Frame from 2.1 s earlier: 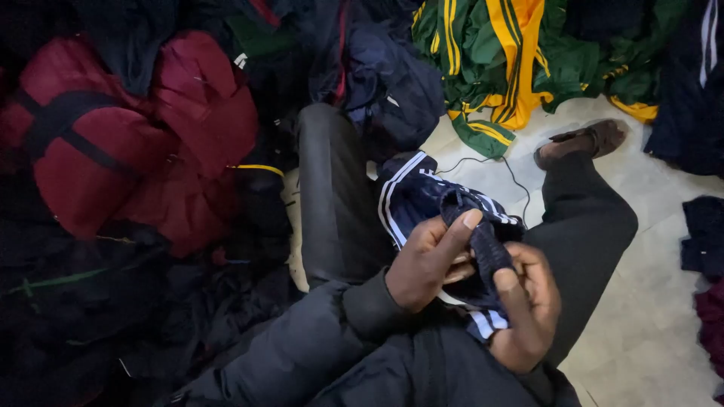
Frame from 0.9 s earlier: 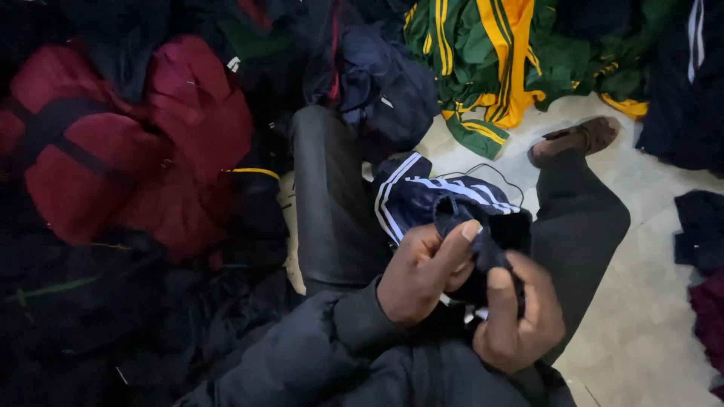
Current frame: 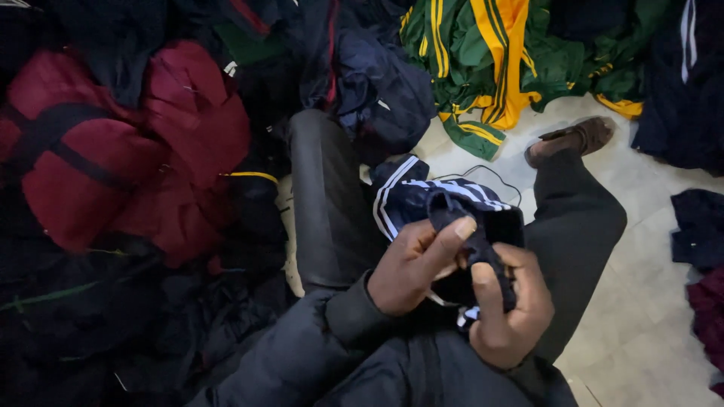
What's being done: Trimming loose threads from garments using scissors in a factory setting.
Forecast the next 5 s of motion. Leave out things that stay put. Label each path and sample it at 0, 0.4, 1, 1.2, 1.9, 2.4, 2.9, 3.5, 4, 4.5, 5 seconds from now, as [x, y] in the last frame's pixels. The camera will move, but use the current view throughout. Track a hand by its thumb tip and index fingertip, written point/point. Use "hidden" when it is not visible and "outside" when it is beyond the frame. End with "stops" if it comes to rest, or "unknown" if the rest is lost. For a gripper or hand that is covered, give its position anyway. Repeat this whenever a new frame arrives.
navy shorts with white stripes: [450, 224] [451, 222] [450, 225] [450, 223] [445, 231] [440, 226] [435, 223] [456, 234] [462, 226] [472, 221] [456, 231]
long metal threading needle: hidden [477, 240] [477, 233] [471, 239] [421, 207] [377, 180] [274, 156] [278, 149] [420, 212] hidden hidden
left hand: [463, 230]/[465, 262] [486, 268]/[457, 304] [478, 265]/[444, 300] [466, 283]/[432, 313] [437, 210]/[467, 237] [375, 173]/[399, 216] [280, 153]/[302, 173] [289, 163]/[278, 136] [358, 152]/[394, 178] [374, 161]/[378, 175] [194, 130]/[181, 139]
right hand: [482, 276]/[487, 257] [501, 287]/[491, 281] [463, 281]/[492, 250] [463, 286]/[474, 271] [416, 289]/[463, 250] [403, 289]/[407, 278] [549, 279]/[544, 255] [601, 306]/[598, 277] [422, 309]/[432, 233] [448, 269]/[448, 247] [553, 296]/[547, 261]

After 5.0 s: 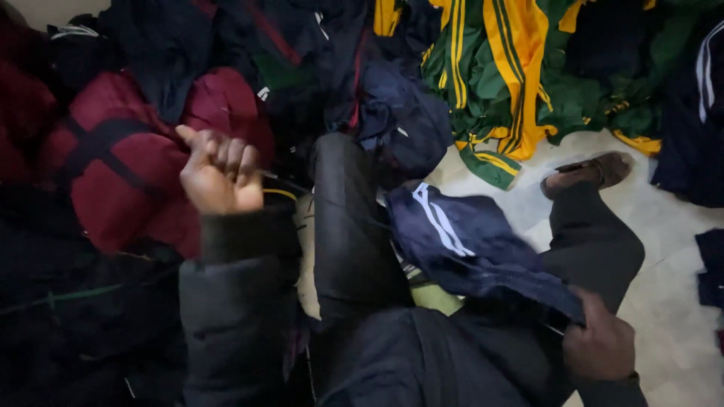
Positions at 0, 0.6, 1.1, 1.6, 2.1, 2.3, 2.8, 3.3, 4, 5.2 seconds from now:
navy shorts with white stripes: [469, 249] [461, 232] [449, 235] [442, 242] [469, 230] [458, 235] [433, 239] [440, 230] [455, 239] [429, 238]
large black-handled scissors: [456, 274] [456, 274] [456, 274] [456, 274] [456, 274] [456, 274] [456, 274] [456, 274] [528, 262] [451, 267]
left hand: [234, 141]/[222, 148] [399, 223]/[395, 243] [421, 215]/[421, 210] [394, 192]/[402, 196] [375, 245]/[375, 214] [326, 210]/[332, 190] [360, 231]/[367, 203] [398, 203]/[410, 151] [414, 254]/[423, 243] [361, 273]/[366, 266]
right hand: [566, 324]/[560, 288] [509, 271]/[508, 248] [443, 299]/[448, 267] [474, 264]/[503, 239] [624, 234]/[628, 222] [612, 258]/[610, 219] [513, 252]/[508, 214] [458, 290]/[459, 285] [523, 272]/[505, 255] [502, 314]/[485, 323]

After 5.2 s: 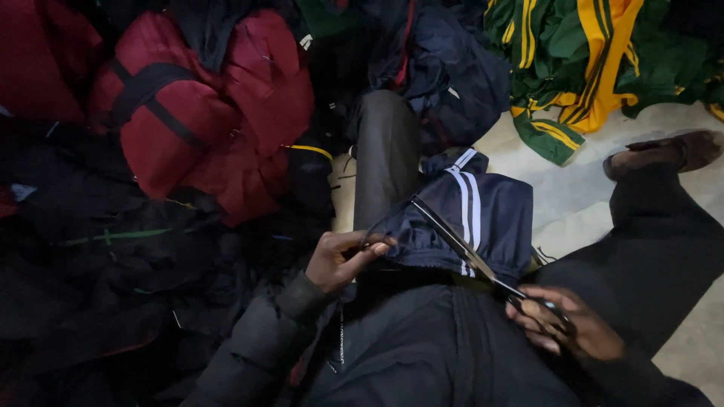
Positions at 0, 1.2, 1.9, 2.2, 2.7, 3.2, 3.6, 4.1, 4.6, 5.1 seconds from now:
navy shorts with white stripes: [462, 220] [456, 218] [453, 218] [454, 217] [454, 218] [474, 223] [452, 75] outside stops
large black-handled scissors: [489, 272] [469, 266] [444, 241] [457, 235] [491, 226] [605, 250] [632, 238] [641, 229] [567, 196] [468, 160]
left hand: [383, 250]/[390, 243] [374, 237]/[381, 245] [376, 243]/[378, 251] [378, 242]/[382, 249] [378, 246]/[381, 249] [412, 207]/[403, 205] [451, 62]/[462, 71] [472, 100]/[466, 109] [494, 172]/[481, 178] [406, 151]/[425, 177]
right hand: [532, 306]/[511, 312] [526, 280]/[498, 298] [485, 263]/[476, 272] [482, 257]/[470, 270] [480, 255]/[481, 259] [528, 253]/[523, 259] [542, 265]/[535, 265] [516, 268]/[524, 273] [492, 277]/[502, 266] [503, 223]/[505, 214]

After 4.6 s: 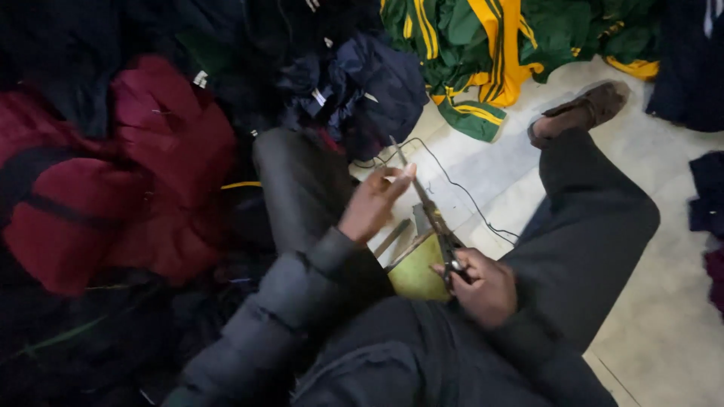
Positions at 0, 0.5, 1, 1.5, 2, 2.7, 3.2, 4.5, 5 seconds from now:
large black-handled scissors: [433, 217] [371, 209] [243, 39] hidden hidden hidden hidden hidden hidden
long metal threading needle: hidden hidden hidden hidden [403, 182] [383, 205] [372, 202] hidden [407, 203]
black drawstring cord: [448, 177] [448, 177] [448, 177] [454, 139] [420, 222] [405, 266] [377, 266] hidden [385, 255]
left hand: [410, 173]/[405, 179] [326, 171]/[353, 190] [167, 34]/[213, 30] outside/[308, 20] [405, 190]/[410, 199] [402, 193]/[420, 194] [369, 179]/[391, 164] [424, 234]/[404, 234] [412, 205]/[412, 201]
right hand: [442, 272]/[448, 258] [434, 220]/[434, 210] [422, 185]/[425, 179] [380, 189]/[383, 177] [430, 192]/[435, 182] [414, 212]/[413, 198] [406, 225]/[404, 223] [412, 225]/[444, 163] [413, 214]/[417, 185]

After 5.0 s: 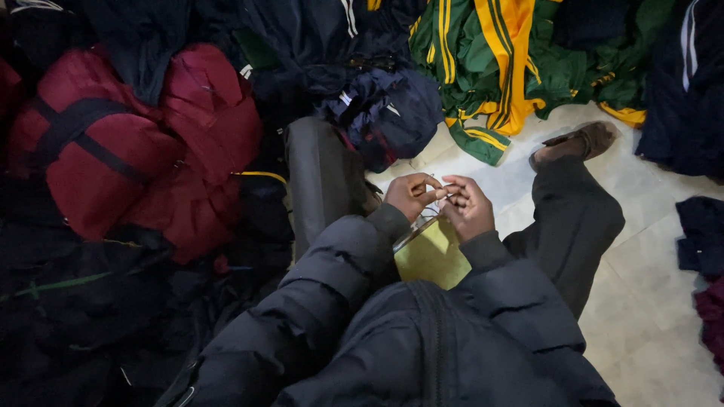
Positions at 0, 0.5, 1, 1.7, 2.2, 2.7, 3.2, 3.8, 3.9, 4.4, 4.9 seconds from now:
black drawstring cord: [431, 211] [438, 211] [446, 213] stops
right hand: [440, 202]/[448, 175] [450, 191]/[451, 187] [456, 187]/[457, 185] stops

